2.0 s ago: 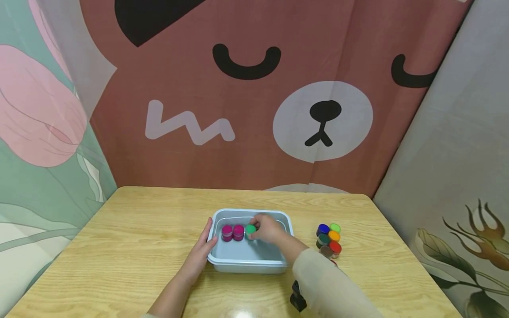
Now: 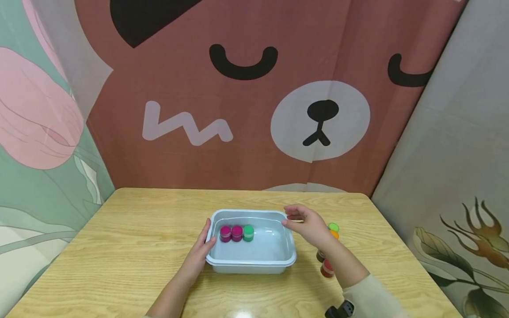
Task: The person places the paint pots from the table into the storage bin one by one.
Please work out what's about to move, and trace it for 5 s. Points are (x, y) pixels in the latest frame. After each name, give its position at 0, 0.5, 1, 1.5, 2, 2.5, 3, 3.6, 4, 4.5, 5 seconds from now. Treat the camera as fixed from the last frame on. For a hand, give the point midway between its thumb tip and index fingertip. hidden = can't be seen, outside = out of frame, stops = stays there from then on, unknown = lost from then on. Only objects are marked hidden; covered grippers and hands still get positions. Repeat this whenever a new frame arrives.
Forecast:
dark red paint pot: (327, 269) (327, 269) (327, 269) (327, 269) (328, 267) (329, 267) (330, 267) (329, 261) (325, 249) (310, 233) (292, 224)
right hand: (285, 216) (307, 227) (322, 244) (329, 255) (330, 263) (330, 266) (330, 266) (330, 259) (325, 247) (310, 231) (293, 222)

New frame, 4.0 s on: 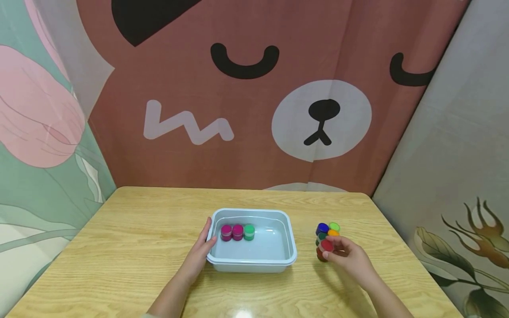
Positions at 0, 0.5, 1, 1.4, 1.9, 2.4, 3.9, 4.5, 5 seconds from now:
dark red paint pot: (325, 248) (311, 233) (293, 223) (280, 219) (268, 220) (264, 221) (260, 227) (261, 235) (261, 235)
right hand: (326, 246) (311, 230) (293, 221) (280, 217) (268, 219) (263, 222) (260, 229) (262, 227) (262, 224)

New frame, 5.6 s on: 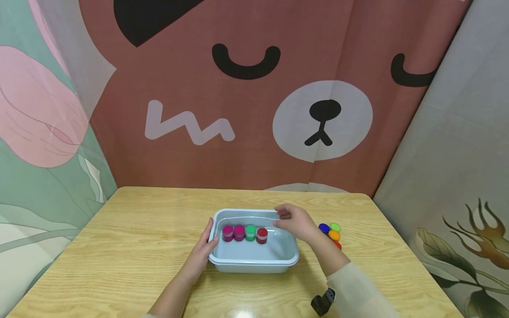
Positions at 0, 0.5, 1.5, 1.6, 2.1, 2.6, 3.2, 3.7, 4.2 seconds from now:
right hand: (276, 218) (296, 219) (329, 232) (331, 234) (338, 242) (338, 247) (338, 249) (339, 248) (343, 240)

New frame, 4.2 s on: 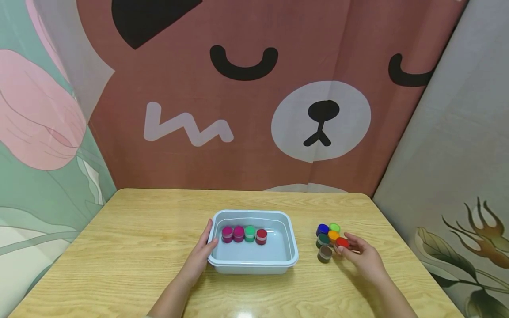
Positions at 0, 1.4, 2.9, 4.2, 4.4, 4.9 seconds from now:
bright red paint pot: (341, 245) (297, 221) (236, 233) (227, 246) stops
right hand: (343, 241) (297, 219) (235, 233) (226, 248) (225, 247) (229, 241)

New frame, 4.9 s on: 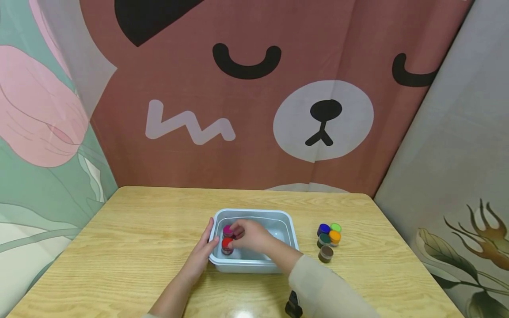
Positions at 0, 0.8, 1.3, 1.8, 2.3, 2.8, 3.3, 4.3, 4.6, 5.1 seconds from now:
right hand: (231, 240) (250, 225) (270, 220) (295, 222) (311, 228) (325, 239) (328, 245) stops

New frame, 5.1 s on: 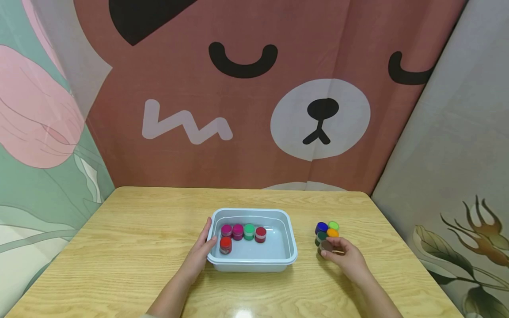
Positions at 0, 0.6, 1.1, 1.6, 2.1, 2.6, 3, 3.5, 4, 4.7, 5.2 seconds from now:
brown paint pot: (325, 248) (323, 241) (320, 231) (309, 223) (295, 219) (279, 221) (267, 223) (254, 228) (245, 231) (239, 237) (237, 240)
right hand: (326, 246) (325, 238) (320, 227) (309, 220) (296, 216) (280, 219) (266, 222) (253, 226) (243, 232) (239, 239) (236, 241)

